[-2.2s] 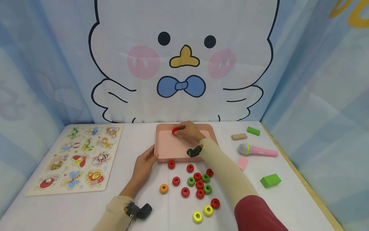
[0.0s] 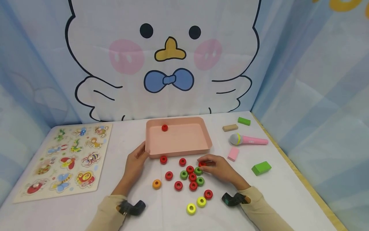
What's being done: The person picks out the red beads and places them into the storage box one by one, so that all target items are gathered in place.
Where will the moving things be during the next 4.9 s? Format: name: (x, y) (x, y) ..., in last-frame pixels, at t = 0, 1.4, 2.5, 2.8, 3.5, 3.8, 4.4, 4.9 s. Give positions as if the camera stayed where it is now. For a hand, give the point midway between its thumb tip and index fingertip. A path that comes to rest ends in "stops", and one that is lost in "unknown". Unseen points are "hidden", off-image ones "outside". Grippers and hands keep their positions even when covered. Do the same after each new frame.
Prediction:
red bead: (202, 164) (200, 155) (180, 131) stops
right hand: (199, 164) (199, 153) (179, 128) (179, 128) (180, 124) (183, 131) (194, 161) (189, 171)

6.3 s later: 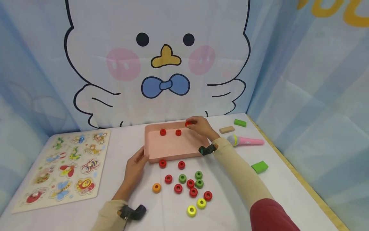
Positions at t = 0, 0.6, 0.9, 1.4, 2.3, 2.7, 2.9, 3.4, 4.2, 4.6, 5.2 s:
red bead: (208, 196) (208, 196) (208, 196) (208, 196) (208, 196) (208, 196) (208, 195) (208, 194) (206, 184) (183, 146) (151, 139)
right hand: (188, 123) (189, 128) (188, 128) (188, 125) (204, 152) (208, 186) (207, 193) (208, 193) (205, 181) (183, 145) (151, 138)

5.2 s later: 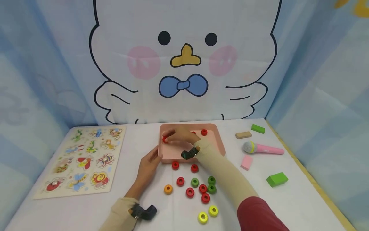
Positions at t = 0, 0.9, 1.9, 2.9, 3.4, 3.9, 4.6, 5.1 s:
red bead: (203, 189) (203, 189) (203, 189) (204, 188) (201, 189) (203, 183) (201, 136) (199, 135)
right hand: (165, 138) (168, 135) (199, 173) (204, 189) (201, 189) (203, 183) (201, 136) (198, 135)

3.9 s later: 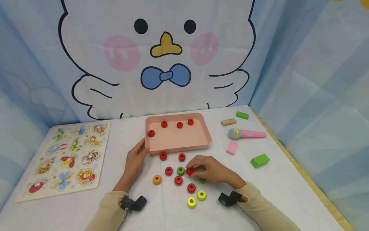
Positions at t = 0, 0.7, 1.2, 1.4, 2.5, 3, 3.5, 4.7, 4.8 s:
red bead: (190, 171) (187, 127) stops
red bead: (191, 188) (191, 188) (191, 188) (191, 188) (191, 188) (191, 188) (191, 187) (182, 145) (175, 139)
right hand: (190, 171) (188, 127) (185, 126) (185, 127) (189, 148) (188, 178) (189, 188) (180, 144) (175, 138)

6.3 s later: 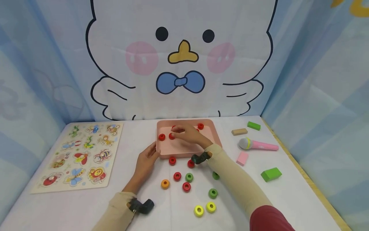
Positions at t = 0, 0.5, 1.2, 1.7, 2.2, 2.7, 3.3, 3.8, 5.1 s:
red bead: (191, 164) (191, 164) (191, 164) (188, 140) (181, 128) stops
red bead: (177, 176) (177, 176) (177, 176) (177, 176) (177, 176) (177, 176) (177, 176) (177, 176) (174, 141)
right hand: (173, 133) (187, 150) (189, 165) (187, 141) (179, 128) (179, 130) (179, 131) (177, 162) (174, 140)

